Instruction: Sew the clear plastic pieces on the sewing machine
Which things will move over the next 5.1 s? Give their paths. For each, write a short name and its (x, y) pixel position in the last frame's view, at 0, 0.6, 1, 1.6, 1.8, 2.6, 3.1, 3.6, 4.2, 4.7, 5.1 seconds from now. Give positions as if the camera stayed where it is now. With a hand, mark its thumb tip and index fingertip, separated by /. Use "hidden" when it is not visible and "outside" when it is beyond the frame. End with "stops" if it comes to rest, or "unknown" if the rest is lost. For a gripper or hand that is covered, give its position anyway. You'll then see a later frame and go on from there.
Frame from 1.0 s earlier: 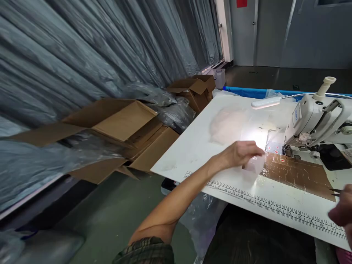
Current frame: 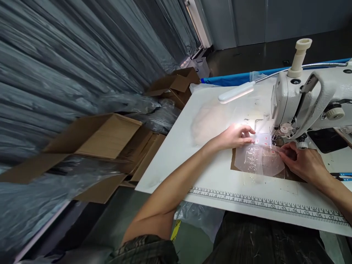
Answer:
clear plastic piece: (264, 159) (265, 151) (270, 159) (267, 160) (266, 160) (268, 161) (268, 161) (268, 160) (270, 162) (268, 163) (267, 161)
left hand: (255, 142)/(255, 137) (255, 118)/(261, 118) (272, 169)/(270, 151) (271, 157)/(267, 148) (271, 156)/(273, 153) (269, 157)/(265, 157) (267, 158)/(265, 160) (267, 157)/(263, 159) (267, 158)/(264, 160) (268, 158)/(263, 161) (265, 151)/(262, 151)
right hand: (279, 152)/(282, 153) (279, 147)/(282, 154) (277, 149)/(277, 151) (274, 157)/(280, 151) (277, 159)/(278, 157) (278, 158)/(270, 150) (278, 157)/(269, 148) (279, 157)/(270, 149) (281, 157)/(272, 149) (280, 164)/(270, 159) (280, 165)/(270, 160)

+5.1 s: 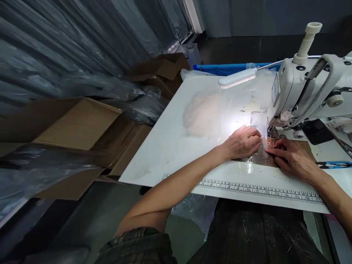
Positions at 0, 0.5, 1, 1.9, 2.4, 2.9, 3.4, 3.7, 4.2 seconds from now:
left hand: (261, 142)/(257, 142) (261, 146)/(263, 140) (262, 146)/(263, 140) (262, 141)/(264, 137) (265, 141)/(265, 136) (264, 143)/(267, 135) (264, 141)/(264, 134) (262, 148)/(262, 149) (262, 150)/(262, 152)
right hand: (274, 155)/(264, 151) (274, 155)/(265, 150) (273, 154)/(265, 150) (273, 151)/(265, 144) stops

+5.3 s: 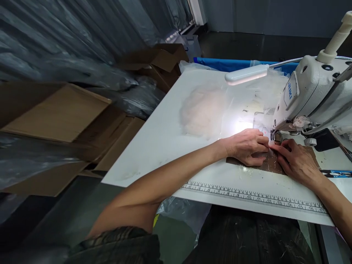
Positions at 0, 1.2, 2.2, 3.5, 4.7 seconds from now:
clear plastic piece: (267, 144) (263, 133) (262, 128) (265, 98) hidden
left hand: (264, 157)/(264, 154) (265, 153)/(266, 141) (266, 149)/(268, 135) (272, 90)/(274, 90) unknown
right hand: (278, 153)/(270, 146) (277, 149)/(272, 142) (287, 142)/(288, 142) (284, 149)/(279, 142) (299, 221)/(271, 220)

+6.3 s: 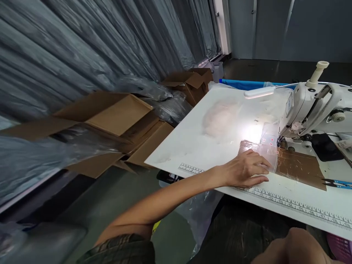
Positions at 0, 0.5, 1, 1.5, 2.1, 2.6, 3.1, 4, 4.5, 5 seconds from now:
clear plastic piece: (263, 156) (264, 157) (265, 157) (258, 156) (262, 169) (263, 151) (266, 152) (272, 154) (267, 156) (266, 153)
left hand: (268, 181)/(267, 176) (261, 166)/(261, 165) (258, 143)/(254, 147) (258, 143)/(255, 142) (260, 150)/(253, 151) (253, 134)/(255, 129) unknown

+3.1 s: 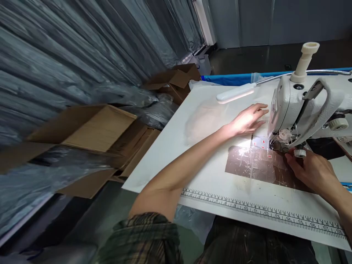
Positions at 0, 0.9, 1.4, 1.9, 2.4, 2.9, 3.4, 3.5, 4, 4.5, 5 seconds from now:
clear plastic piece: (258, 159) (264, 161) (258, 166) (258, 159) (264, 165) stops
right hand: (286, 156)/(290, 159) (273, 162)/(272, 162) (265, 167)/(268, 172) (271, 160)/(266, 155) (277, 163)/(266, 154) (276, 178)/(263, 167) (280, 165)/(269, 157) (279, 165)/(269, 158) (277, 164)/(269, 155) stops

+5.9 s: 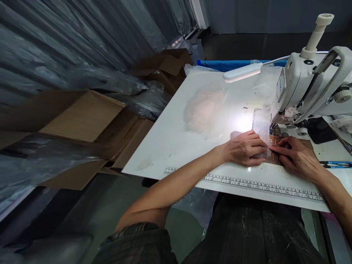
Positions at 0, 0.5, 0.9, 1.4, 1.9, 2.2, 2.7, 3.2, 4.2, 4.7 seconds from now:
clear plastic piece: (264, 150) (263, 147) (263, 147) (262, 148) (263, 148) (263, 147) (264, 144) stops
left hand: (264, 157)/(264, 151) (265, 154)/(264, 139) (264, 152)/(264, 139) (264, 145)/(262, 139) (268, 146)/(262, 139) (266, 143)/(264, 137) (267, 141)/(267, 132) (268, 140)/(265, 133) (267, 140)/(267, 131) (262, 144)/(265, 140)

